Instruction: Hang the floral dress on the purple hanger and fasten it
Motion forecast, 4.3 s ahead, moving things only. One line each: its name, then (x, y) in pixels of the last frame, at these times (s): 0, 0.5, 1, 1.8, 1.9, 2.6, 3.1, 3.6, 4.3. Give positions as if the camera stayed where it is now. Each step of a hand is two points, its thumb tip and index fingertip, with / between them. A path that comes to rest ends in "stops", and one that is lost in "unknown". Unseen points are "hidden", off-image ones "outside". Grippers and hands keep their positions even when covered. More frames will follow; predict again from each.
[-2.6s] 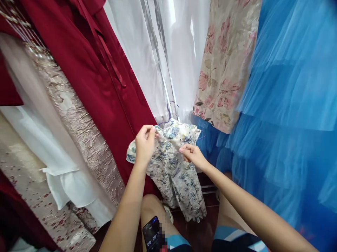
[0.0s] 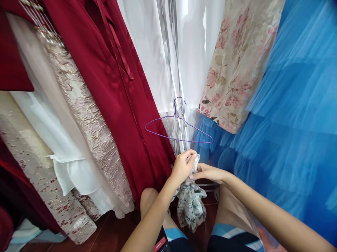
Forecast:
white and blue floral dress: (191, 200) (204, 194) (211, 200) (204, 204) (205, 203) (203, 174) (189, 169) (186, 161) (185, 163)
left hand: (195, 155)/(197, 157) (201, 183)/(203, 175) (202, 194)/(203, 197) (197, 189)/(196, 159) (198, 192)/(202, 181) (192, 170)/(191, 164) (163, 161)/(164, 157) (148, 141)/(150, 140) (157, 133)/(157, 125)
right hand: (192, 177)/(189, 176) (204, 157)/(204, 163) (234, 139)/(226, 155) (201, 187)/(201, 187) (207, 195)/(205, 192) (211, 124)/(210, 126) (192, 125)/(189, 123) (195, 125)/(191, 124) (210, 132)/(214, 138)

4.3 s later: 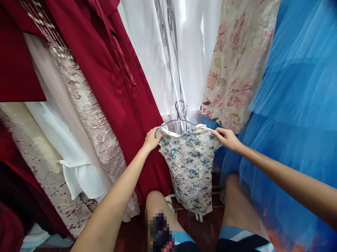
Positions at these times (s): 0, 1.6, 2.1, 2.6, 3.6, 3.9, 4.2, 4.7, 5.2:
white and blue floral dress: (190, 165) (166, 192) (201, 166) (196, 173) (186, 174) (185, 175) (198, 170) (203, 164) (194, 165)
purple wire hanger: (182, 126) (171, 139) (199, 116) (187, 129) (191, 126) stops
right hand: (213, 133)/(217, 138) (208, 139)/(204, 147) (226, 121)/(223, 123) (220, 126)/(219, 132) (192, 166)/(194, 165) (193, 168)/(194, 170) (198, 175)/(199, 177) (201, 168)/(206, 175) (195, 128)/(199, 133)

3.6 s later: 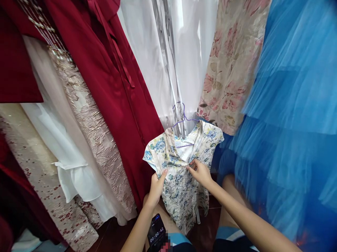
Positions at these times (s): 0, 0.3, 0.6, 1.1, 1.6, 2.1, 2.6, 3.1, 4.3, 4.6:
white and blue floral dress: (183, 175) (182, 176) (194, 171) (199, 164) (190, 166) (192, 166) (196, 161) (202, 173) (213, 191) (225, 192)
left hand: (167, 170)/(167, 165) (165, 170)/(163, 167) (178, 180)/(176, 174) (195, 179)/(197, 181) (197, 188)/(201, 181) (185, 137)/(187, 131) (169, 122)/(169, 124) (164, 153)/(164, 154) (203, 189)/(205, 188) (184, 192)/(184, 196)
right hand: (189, 167)/(191, 166) (190, 169)/(191, 171) (195, 175)/(195, 177) (197, 168)/(202, 175) (191, 130)/(195, 134) (192, 133)/(194, 137) (193, 143)/(196, 146) (201, 157)/(202, 160) (214, 149)/(211, 152) (234, 133)/(232, 136)

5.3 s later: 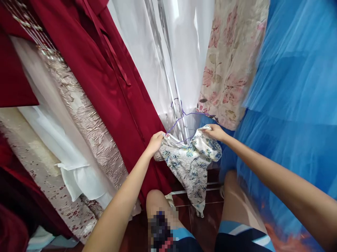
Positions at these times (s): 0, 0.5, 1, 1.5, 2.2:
white and blue floral dress: (191, 162) (200, 167) (200, 168) (192, 164) (196, 168)
left hand: (163, 134)/(167, 137) (167, 131)/(169, 131) (160, 132)/(161, 132) (165, 127)/(167, 127) (177, 125)/(175, 124)
right hand: (203, 130)/(204, 132) (219, 120)/(218, 121) unknown

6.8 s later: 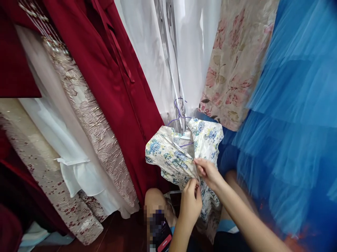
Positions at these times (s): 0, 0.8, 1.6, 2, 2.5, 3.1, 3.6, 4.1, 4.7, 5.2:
white and blue floral dress: (187, 165) (186, 164) (188, 158) (198, 180) (198, 199) (210, 167) (192, 161) (186, 161) (192, 161) (194, 161)
left hand: (197, 188)/(201, 188) (179, 144)/(181, 137) (138, 138)/(139, 137) (171, 150)/(172, 151) (197, 161)/(199, 157) (189, 166)/(188, 170) (151, 155)/(152, 150) (150, 136)/(149, 132) (157, 126)/(161, 125) (155, 128)/(157, 127)
right hand: (194, 159)/(193, 164) (184, 128)/(186, 133) (186, 155)/(191, 159) (193, 170)/(197, 173) (200, 163)/(199, 166) (212, 118)/(213, 118) (201, 127)/(201, 125) (197, 130)/(202, 128) (200, 128)/(199, 129) (214, 113)/(212, 118)

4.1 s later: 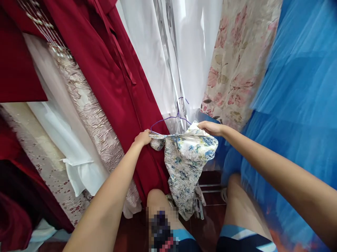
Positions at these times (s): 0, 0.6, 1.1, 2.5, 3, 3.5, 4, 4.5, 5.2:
white and blue floral dress: (187, 162) (193, 163) (196, 162) (178, 203) (198, 167) (193, 171) (189, 170) (189, 170) (196, 169)
purple wire hanger: (176, 125) (176, 125) (176, 125) (174, 168) (199, 118) (190, 127) stops
left hand: (152, 137)/(151, 133) (158, 127)/(162, 126) (156, 129)/(158, 128) (205, 147)/(203, 139) (158, 148)/(166, 142) (164, 161)/(160, 156) (167, 162)/(162, 157) (167, 163)/(163, 157) (170, 154)/(156, 148)
right hand: (198, 131)/(203, 129) (201, 129)/(200, 130) (215, 114)/(214, 119) (219, 145)/(221, 152) (231, 117)/(229, 123) (228, 135)/(230, 130) (188, 165)/(190, 169) (190, 165)/(192, 167) (193, 180)/(193, 181)

